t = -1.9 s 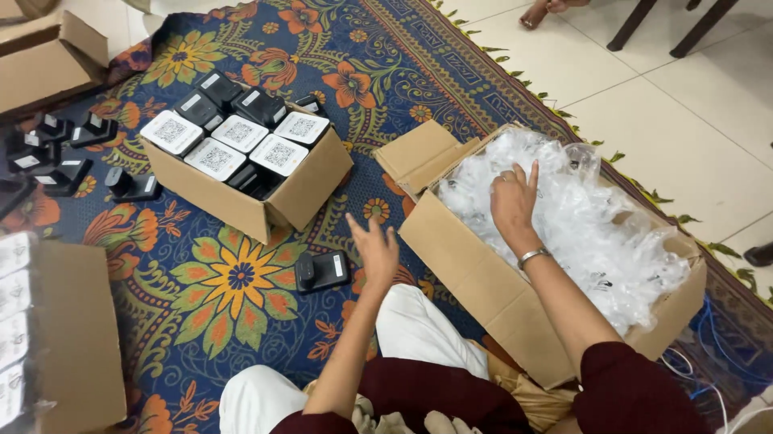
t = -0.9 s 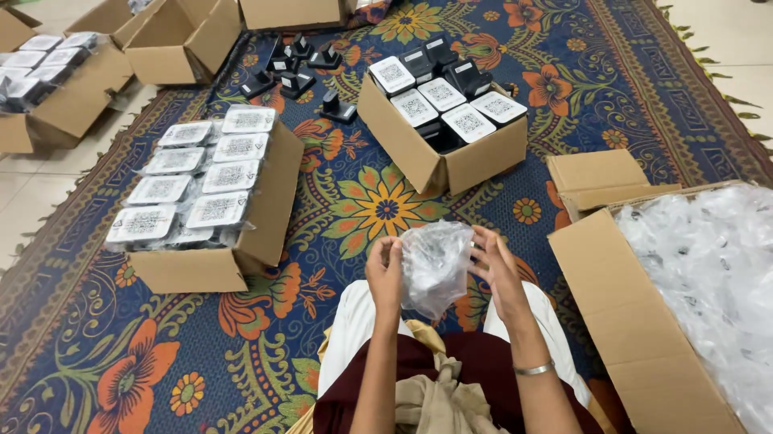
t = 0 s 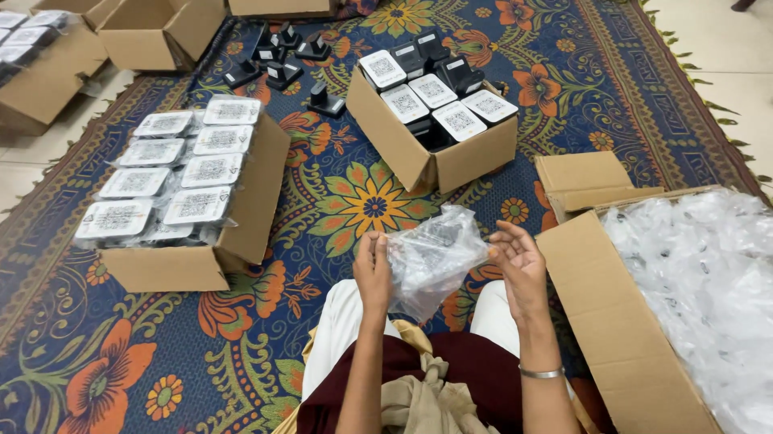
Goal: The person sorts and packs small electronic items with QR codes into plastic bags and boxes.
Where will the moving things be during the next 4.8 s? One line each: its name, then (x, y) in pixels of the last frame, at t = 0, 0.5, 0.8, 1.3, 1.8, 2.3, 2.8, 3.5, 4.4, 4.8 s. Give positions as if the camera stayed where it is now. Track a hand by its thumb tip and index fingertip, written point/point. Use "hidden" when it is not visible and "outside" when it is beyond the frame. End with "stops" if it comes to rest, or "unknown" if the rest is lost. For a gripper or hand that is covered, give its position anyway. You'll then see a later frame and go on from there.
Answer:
black QR code stand with white face: (453, 240) (453, 240) (453, 240) (453, 240) (453, 240) (453, 240) (434, 232) (442, 282) (527, 240) (556, 243)
clear plastic bag: (432, 259) (451, 257) (475, 257) (429, 251) (419, 244) (427, 276) (404, 255) (434, 267) (459, 247) (508, 265)
left hand: (381, 236)/(385, 239) (395, 236)/(391, 230) (452, 258)/(442, 257) (385, 241)/(397, 246) (416, 245)/(387, 248) (412, 241)/(417, 229) (398, 238)/(401, 241) (420, 236)/(428, 232) (446, 231)/(444, 213) (487, 235)/(510, 215)
right hand: (490, 251)/(499, 224) (498, 250)/(495, 243) (512, 247)/(510, 243) (452, 276)/(491, 220) (458, 246)/(452, 241) (427, 253)/(419, 242) (434, 253)/(447, 211) (438, 312)/(450, 280) (543, 257)/(540, 247) (607, 233)/(572, 228)

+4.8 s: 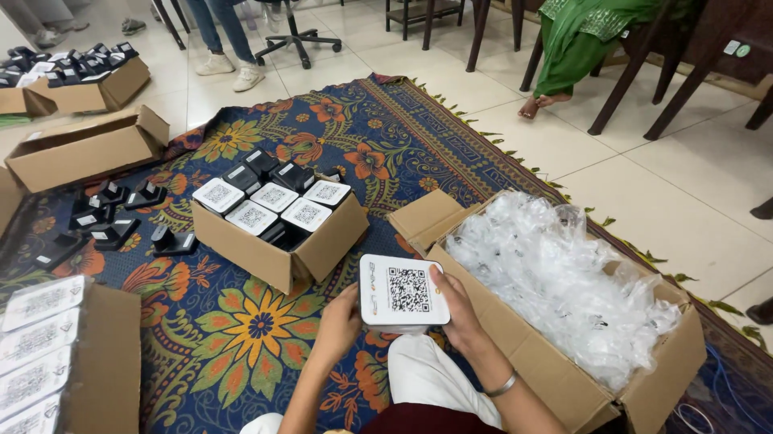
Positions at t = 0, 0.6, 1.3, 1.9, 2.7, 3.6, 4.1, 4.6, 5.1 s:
black QR code stand with white face: (403, 292) (387, 300) (377, 304) (213, 268) (315, 287) (366, 273) (322, 318) (367, 311) (379, 313)
clear plastic bag: (379, 328) (363, 332) (361, 336) (240, 298) (319, 319) (330, 306) (262, 336) (328, 301) (326, 291)
left hand: (351, 308)/(363, 282) (342, 320)/(349, 285) (328, 320)/(335, 268) (171, 280)/(178, 240) (294, 302)/(298, 258) (311, 300)/(320, 251) (310, 325)/(316, 283) (330, 328)/(329, 301) (346, 326)/(343, 310)
right hand: (434, 268)/(411, 274) (419, 279)/(400, 287) (405, 285)/(392, 292) (250, 251)/(253, 247) (348, 271)/(349, 266) (407, 245)/(391, 243) (358, 294)/(351, 298) (404, 306)/(390, 309) (402, 311)/(392, 314)

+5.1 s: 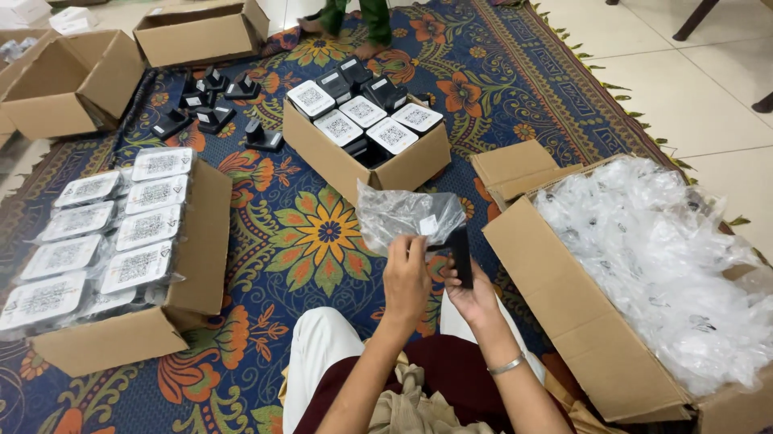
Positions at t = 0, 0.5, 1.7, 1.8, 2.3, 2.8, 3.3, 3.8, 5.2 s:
black QR code stand with white face: (457, 251) (443, 246) (417, 251) (409, 253) (413, 280) (409, 307) (413, 293) (403, 291) (400, 274)
clear plastic bag: (408, 217) (383, 244) (413, 245) (408, 247) (419, 275) (415, 294) (418, 279) (407, 275) (401, 277)
left hand: (421, 255)/(421, 239) (419, 251)/(418, 248) (456, 269)/(458, 223) (450, 263)/(451, 226) (443, 271)/(429, 248) (421, 268)/(409, 262) (405, 234)/(406, 234) (383, 230)/(387, 214) (389, 264)/(376, 260)
right hand: (467, 255)/(457, 255) (466, 255)/(448, 252) (449, 281)/(446, 256) (443, 281)/(439, 258) (422, 278)/(417, 266) (411, 296)/(411, 289) (443, 279)/(439, 274) (418, 275)/(449, 244) (414, 274)/(439, 251)

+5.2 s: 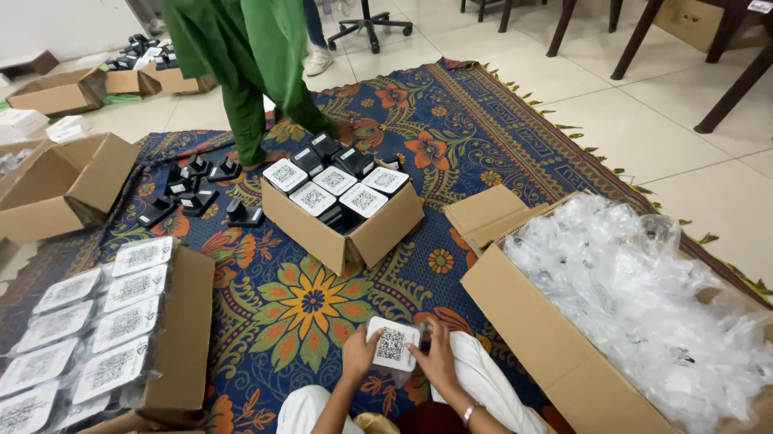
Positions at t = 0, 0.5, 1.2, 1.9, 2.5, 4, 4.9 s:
black QR code stand with white face: (393, 345) (324, 389) outside outside outside (267, 354) (214, 390)
clear plastic bag: (394, 347) (324, 385) outside outside outside (264, 355) (211, 390)
long open cardboard box: (160, 125) (160, 125) (160, 125) (160, 125) outside (263, 375) (177, 415)
left hand: (381, 334)/(368, 332) (321, 411)/(312, 389) outside outside outside (260, 359)/(270, 357) (209, 401)/(207, 402)
right hand: (406, 344)/(428, 316) (335, 395)/(333, 355) outside outside outside (358, 292)/(339, 288) (291, 333)/(273, 332)

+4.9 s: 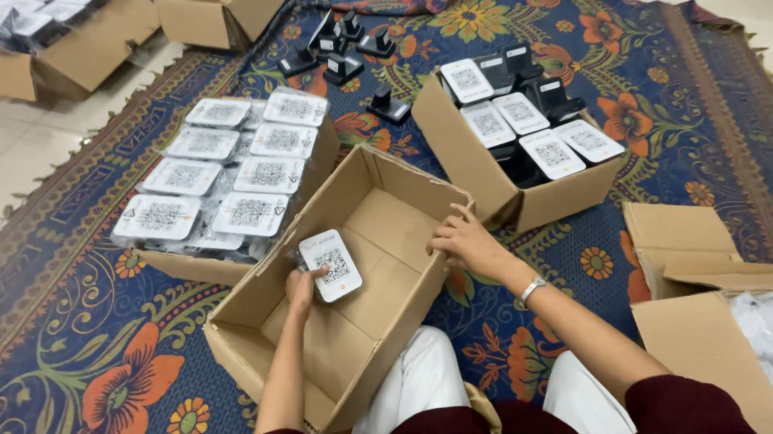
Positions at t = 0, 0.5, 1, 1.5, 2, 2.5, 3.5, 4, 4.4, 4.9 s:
black QR code stand with white face: (330, 265) (312, 259) (355, 219) (367, 211) stops
clear plastic bag: (326, 264) (310, 259) (352, 220) (360, 211) stops
long open cardboard box: (341, 289) (311, 229) (340, 199) (662, 295) stops
clear plastic bag with printed text: hidden hidden hidden hidden hidden hidden (605, 346) (600, 334) (615, 348) (584, 273)
left hand: (325, 274)/(319, 273) (307, 262)/(303, 262) (358, 228)/(347, 225) (388, 213)/(363, 206) (680, 313)/(672, 300) (725, 341)/(719, 333) (579, 298)/(576, 297) (577, 291)/(563, 301) (590, 308)/(579, 302) (535, 271)/(540, 261)
right hand: (447, 258)/(431, 249) (408, 254)/(403, 254) (420, 273)/(413, 272) (410, 300)/(400, 267) outside outside (663, 322)/(656, 317) (768, 335)/(734, 317) (667, 332)/(667, 323) (724, 334)/(690, 324)

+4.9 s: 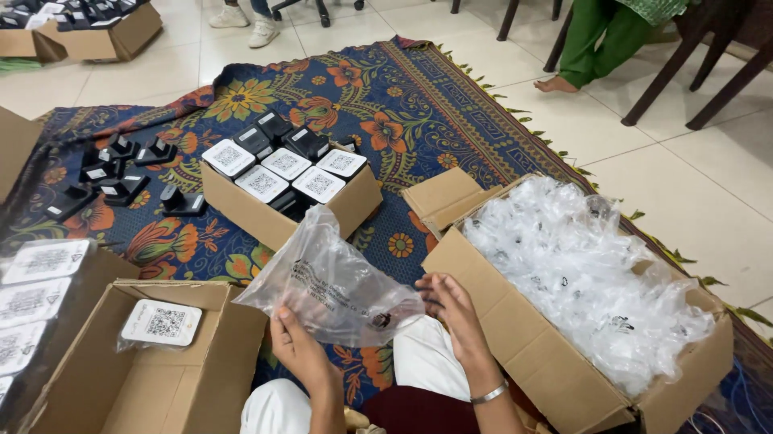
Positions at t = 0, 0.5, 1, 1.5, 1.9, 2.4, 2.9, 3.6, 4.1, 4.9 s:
clear plastic bag with printed text: (329, 287) (338, 282) (376, 150) (399, 264) (386, 309) (395, 333) (359, 332) (369, 315) (369, 313) (381, 284)
left hand: (283, 309)/(294, 295) (295, 310)/(305, 291) (330, 171)/(325, 155) (360, 294)/(365, 278) (319, 303)/(293, 272) (330, 299)/(349, 297) (273, 301)/(283, 302) (281, 291)/(300, 297) (282, 281)/(294, 289) (368, 299)/(360, 281)
right hand: (439, 278)/(425, 281) (428, 293)/(413, 288) (431, 218)/(410, 161) (440, 270)/(400, 245) (442, 339)/(379, 268) (406, 315)/(376, 285) (390, 342)/(367, 298) (427, 320)/(411, 286) (426, 325)/(415, 272) (375, 317)/(385, 258)

